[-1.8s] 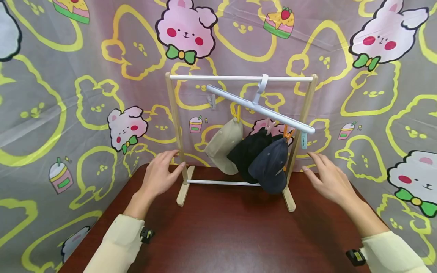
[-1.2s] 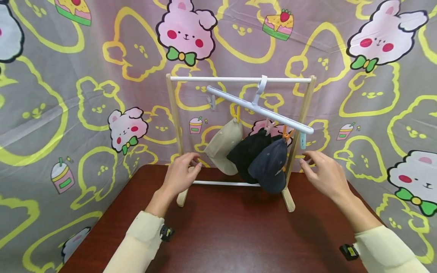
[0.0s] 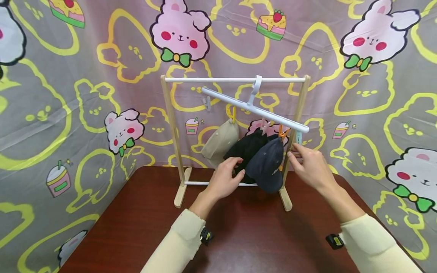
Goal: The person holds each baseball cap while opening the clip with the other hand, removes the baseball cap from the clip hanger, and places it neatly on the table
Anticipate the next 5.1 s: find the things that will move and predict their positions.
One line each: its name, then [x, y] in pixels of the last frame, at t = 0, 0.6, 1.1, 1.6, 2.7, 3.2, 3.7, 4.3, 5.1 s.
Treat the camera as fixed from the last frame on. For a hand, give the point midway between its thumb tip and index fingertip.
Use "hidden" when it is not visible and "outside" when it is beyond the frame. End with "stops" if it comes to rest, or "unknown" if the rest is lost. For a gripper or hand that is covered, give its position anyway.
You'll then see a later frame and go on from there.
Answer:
navy baseball cap: [267, 165] [268, 165] [268, 166] [267, 166] [265, 168] [264, 169] [262, 168] [261, 169] [258, 176]
left hand: [244, 166] [252, 165] [256, 168] [252, 168] [252, 172] [249, 173] [245, 170] [242, 168] [239, 169]
right hand: [289, 150] [287, 144] [284, 143] [286, 142] [280, 136] [279, 135] stops

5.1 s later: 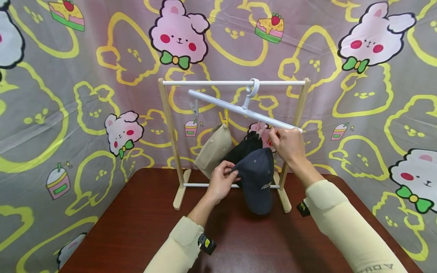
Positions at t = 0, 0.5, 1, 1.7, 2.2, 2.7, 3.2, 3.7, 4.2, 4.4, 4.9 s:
navy baseball cap: [257, 178] [256, 192] [257, 195] [257, 199] [258, 202] [258, 204] [257, 208] [258, 215] [257, 224] [257, 225] [258, 230]
pale blue clip hanger: [245, 111] [245, 112] [247, 112] [249, 112] [250, 112] [251, 112] stops
left hand: [238, 171] [237, 174] [236, 180] [234, 188] [233, 192] [233, 196] [232, 204] [229, 216] [227, 233] [226, 235] [225, 240]
right hand: [275, 136] [274, 136] [277, 135] [280, 134] [281, 134] [281, 133] [282, 133] [282, 134] [285, 134] stops

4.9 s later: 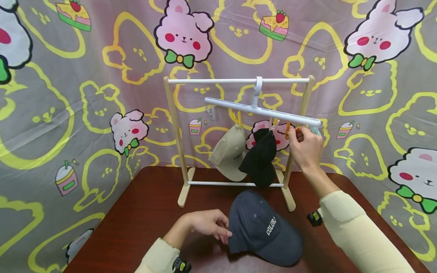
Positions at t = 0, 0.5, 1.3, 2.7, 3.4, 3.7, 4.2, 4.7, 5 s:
left hand: [229, 238] [222, 238] [221, 220] [235, 180] [252, 165] [256, 162] [255, 163] stops
right hand: [293, 132] [291, 134] [291, 137] [285, 137] [282, 135] [281, 134] [280, 131] [275, 127] [274, 127]

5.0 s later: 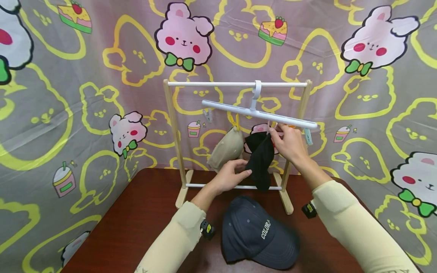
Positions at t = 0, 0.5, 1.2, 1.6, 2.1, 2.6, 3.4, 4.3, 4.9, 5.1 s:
black baseball cap: [260, 158] [260, 160] [262, 161] [261, 161] [259, 161] [254, 164] [246, 166] [224, 169] [221, 179] [221, 182]
left hand: [252, 169] [252, 170] [255, 173] [255, 174] [248, 172] [239, 162] [229, 156] [210, 157] [202, 170] [202, 179]

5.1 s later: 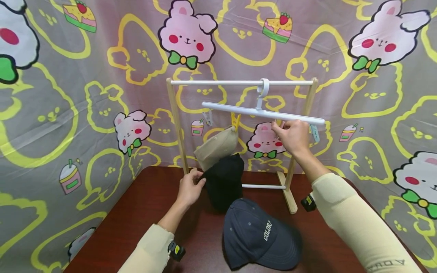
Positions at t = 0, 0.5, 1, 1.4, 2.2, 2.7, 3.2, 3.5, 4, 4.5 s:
black baseball cap: [224, 181] [223, 190] [219, 198] [223, 197] stops
left hand: [205, 178] [204, 199] [204, 216] [198, 204] [204, 151] [206, 154] [204, 154] [205, 154] [206, 157] [206, 157]
right hand: [276, 129] [275, 128] [274, 129] [275, 127] [274, 131] [270, 134] [250, 126] [240, 123] [233, 126] [235, 126]

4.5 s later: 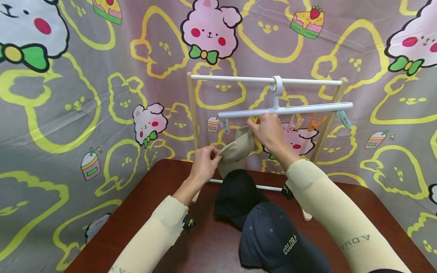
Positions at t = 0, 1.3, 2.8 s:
beige baseball cap: [236, 150] [212, 163] [197, 180]
left hand: [221, 156] [195, 160] [178, 181]
right hand: [254, 125] [256, 128] [271, 139]

